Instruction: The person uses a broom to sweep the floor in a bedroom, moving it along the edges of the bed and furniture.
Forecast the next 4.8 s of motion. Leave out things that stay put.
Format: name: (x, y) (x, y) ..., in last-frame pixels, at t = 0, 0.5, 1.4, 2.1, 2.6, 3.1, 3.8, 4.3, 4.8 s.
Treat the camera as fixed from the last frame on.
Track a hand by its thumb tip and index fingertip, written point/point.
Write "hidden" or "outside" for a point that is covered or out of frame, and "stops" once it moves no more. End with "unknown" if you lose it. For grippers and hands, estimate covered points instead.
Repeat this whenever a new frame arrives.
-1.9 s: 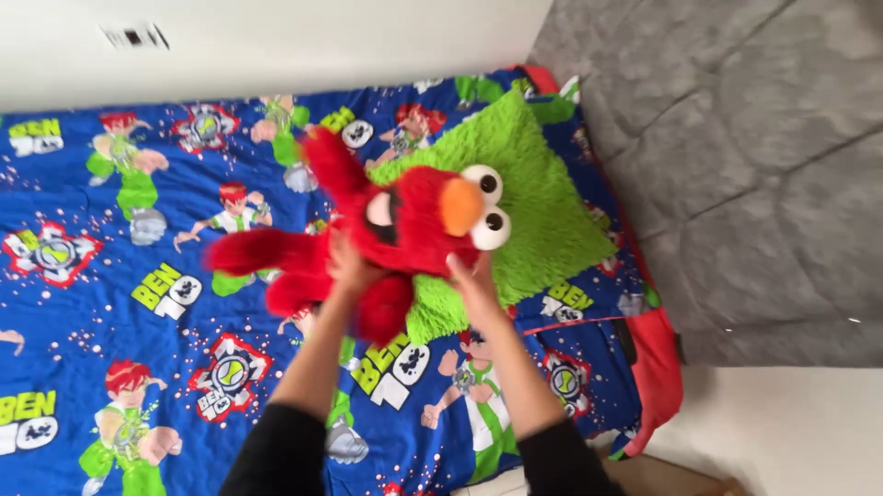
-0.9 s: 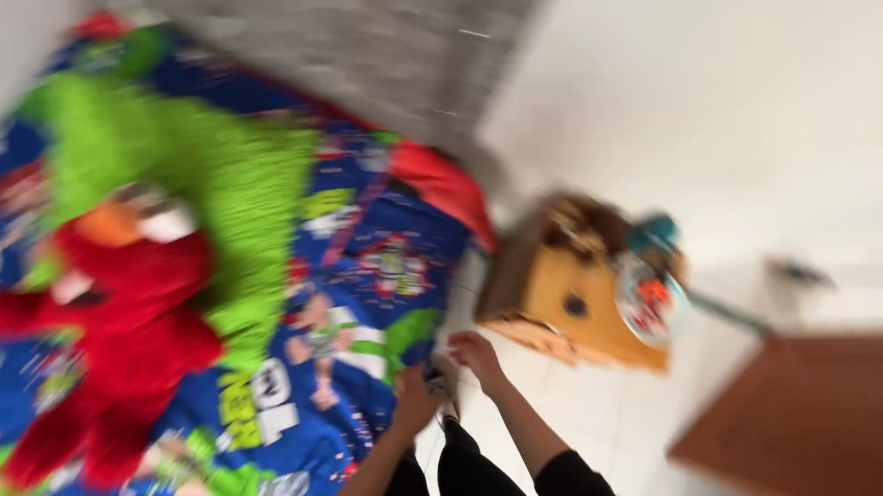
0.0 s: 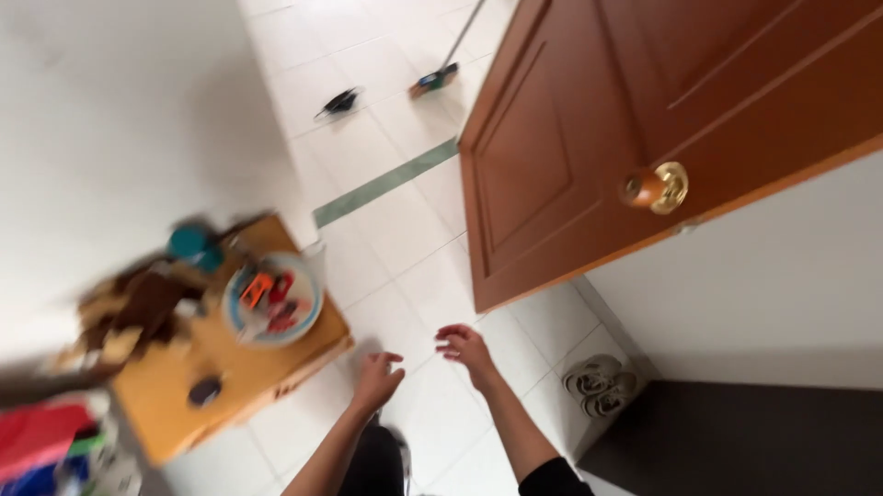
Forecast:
broom with gray handle and black grip: (473, 17) (473, 17) (473, 17) (470, 49) (428, 235) (449, 437) outside outside outside
left hand: (401, 372)/(399, 361) (433, 211)/(434, 206) (439, 40)/(443, 45) (477, 18)/(481, 25) (424, 220)/(428, 217) (437, 429)/(447, 429) outside outside outside
right hand: (449, 336)/(442, 333) (475, 186)/(467, 183) outside outside (452, 111)/(452, 122) (458, 309)/(431, 327) outside unknown

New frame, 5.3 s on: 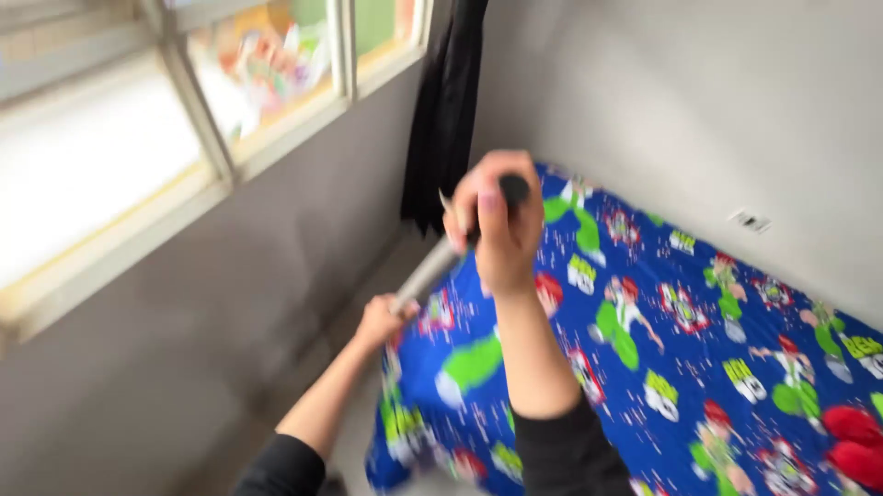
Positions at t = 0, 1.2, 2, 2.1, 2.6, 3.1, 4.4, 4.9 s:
broom with gray handle and black grip: (399, 303) (530, 5) outside (680, 9) (730, 42) (764, 109) (820, 231) (815, 178)
left hand: (416, 303)/(406, 307) (530, 131)/(528, 134) (653, 114)/(642, 120) (661, 121)/(651, 130) (716, 132)/(711, 133) (702, 176)/(695, 191) (683, 208)/(673, 217) (732, 209)/(730, 218)
right hand: (497, 181)/(485, 176) outside outside outside outside (695, 130)/(700, 126) (757, 251)/(767, 250) (741, 199)/(750, 197)

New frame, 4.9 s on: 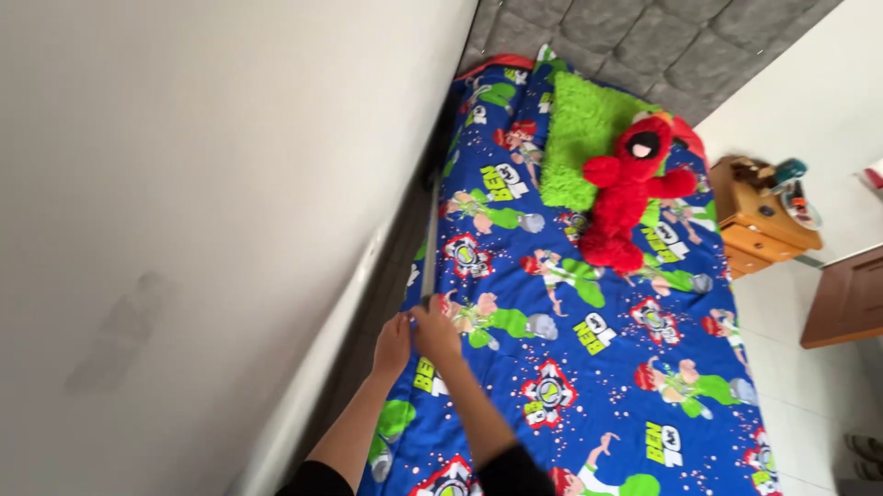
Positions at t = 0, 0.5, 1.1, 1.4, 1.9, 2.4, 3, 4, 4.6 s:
broom with gray handle and black grip: (432, 241) (413, 393) outside outside outside outside outside hidden outside
left hand: (403, 321)/(407, 319) (414, 366)/(415, 343) (425, 434)/(421, 410) (424, 448)/(416, 431) outside outside outside outside outside
right hand: (414, 323)/(410, 309) outside outside outside outside outside unknown

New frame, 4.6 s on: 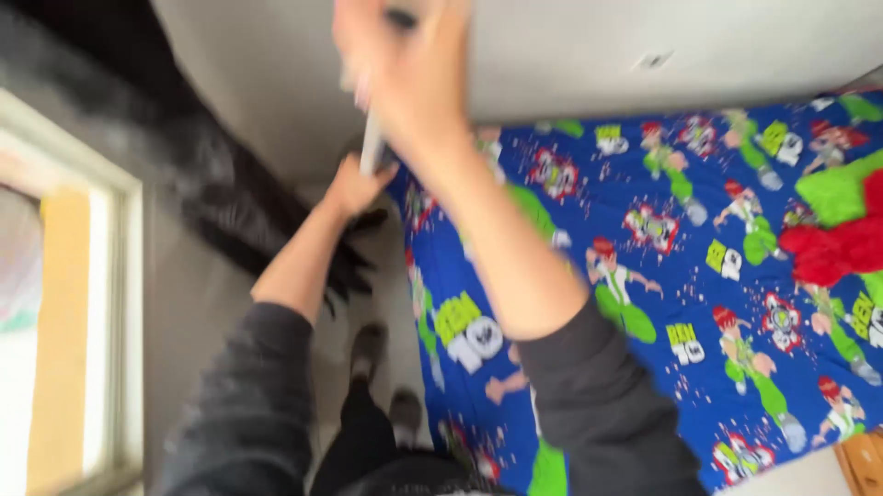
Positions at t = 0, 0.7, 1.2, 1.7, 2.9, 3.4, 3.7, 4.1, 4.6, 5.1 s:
broom with gray handle and black grip: (370, 163) (416, 297) (431, 423) (420, 481) outside outside outside outside outside outside
left hand: (395, 180)/(385, 178) (440, 266)/(424, 274) (448, 375)/(436, 360) (427, 389)/(418, 368) outside outside outside outside outside outside
right hand: (358, 14)/(365, 60) (478, 140)/(481, 197) outside outside outside outside outside outside unknown

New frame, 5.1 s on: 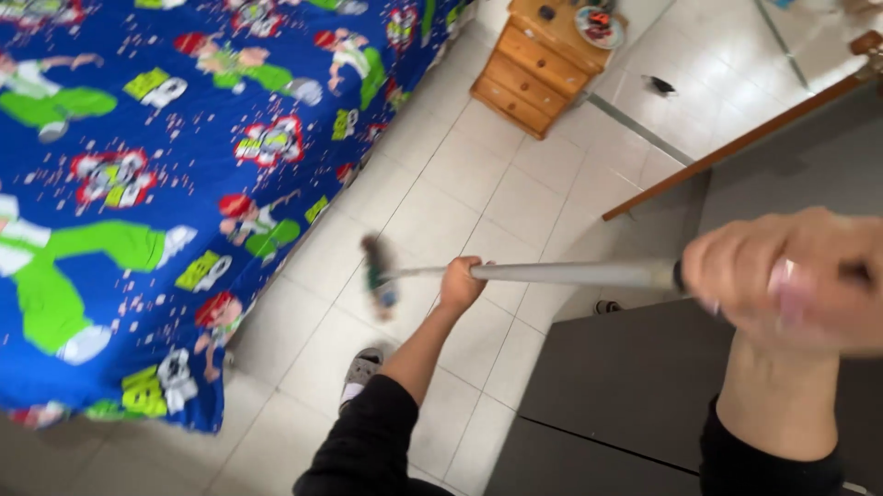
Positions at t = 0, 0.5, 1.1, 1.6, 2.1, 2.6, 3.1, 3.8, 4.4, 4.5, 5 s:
broom with gray handle and black grip: (476, 271) (445, 211) (529, 172) (517, 245) (431, 251) (392, 223) (346, 224) (326, 224) (313, 247) (326, 247) (336, 257)
left hand: (493, 266)/(480, 278) (443, 243)/(440, 236) (520, 202)/(516, 203) (540, 252)/(535, 246) (487, 267)/(487, 264) (382, 267)/(360, 258) (366, 303)/(342, 298) (353, 312)/(345, 293) (351, 312)/(344, 294) (355, 315)/(345, 297) (364, 272)/(340, 258)
right hand: (779, 304)/(818, 307) (680, 85)/(694, 120) (828, 80)/(806, 100) (709, 231)/(705, 235) (591, 269)/(593, 273) (447, 263)/(447, 247) (383, 258)/(381, 248) (342, 237)/(336, 222) (343, 260)/(341, 251) (358, 262)/(359, 252) (461, 256)/(457, 249)

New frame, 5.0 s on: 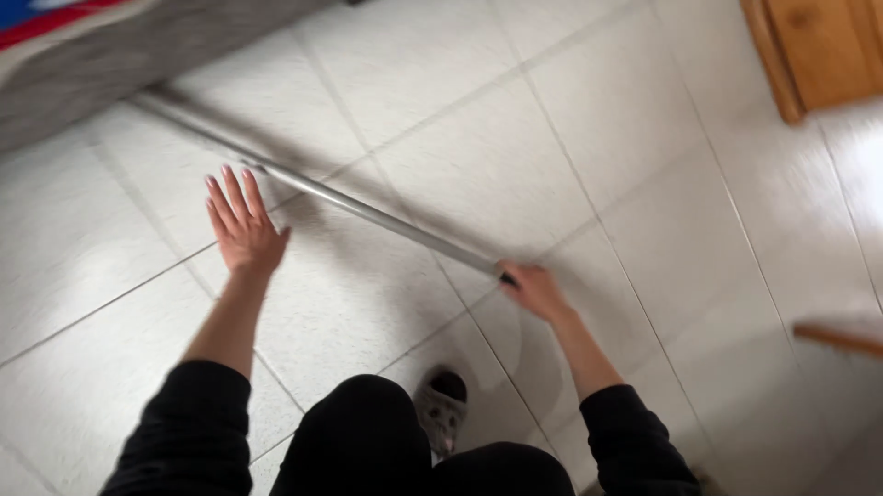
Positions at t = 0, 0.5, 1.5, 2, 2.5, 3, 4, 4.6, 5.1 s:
broom with gray handle and black grip: (255, 163) (361, 228) hidden hidden hidden hidden hidden hidden hidden
left hand: (291, 228)/(243, 173) (416, 255)/(397, 257) outside outside unknown
right hand: (505, 287)/(504, 270) (590, 311)/(601, 300) unknown

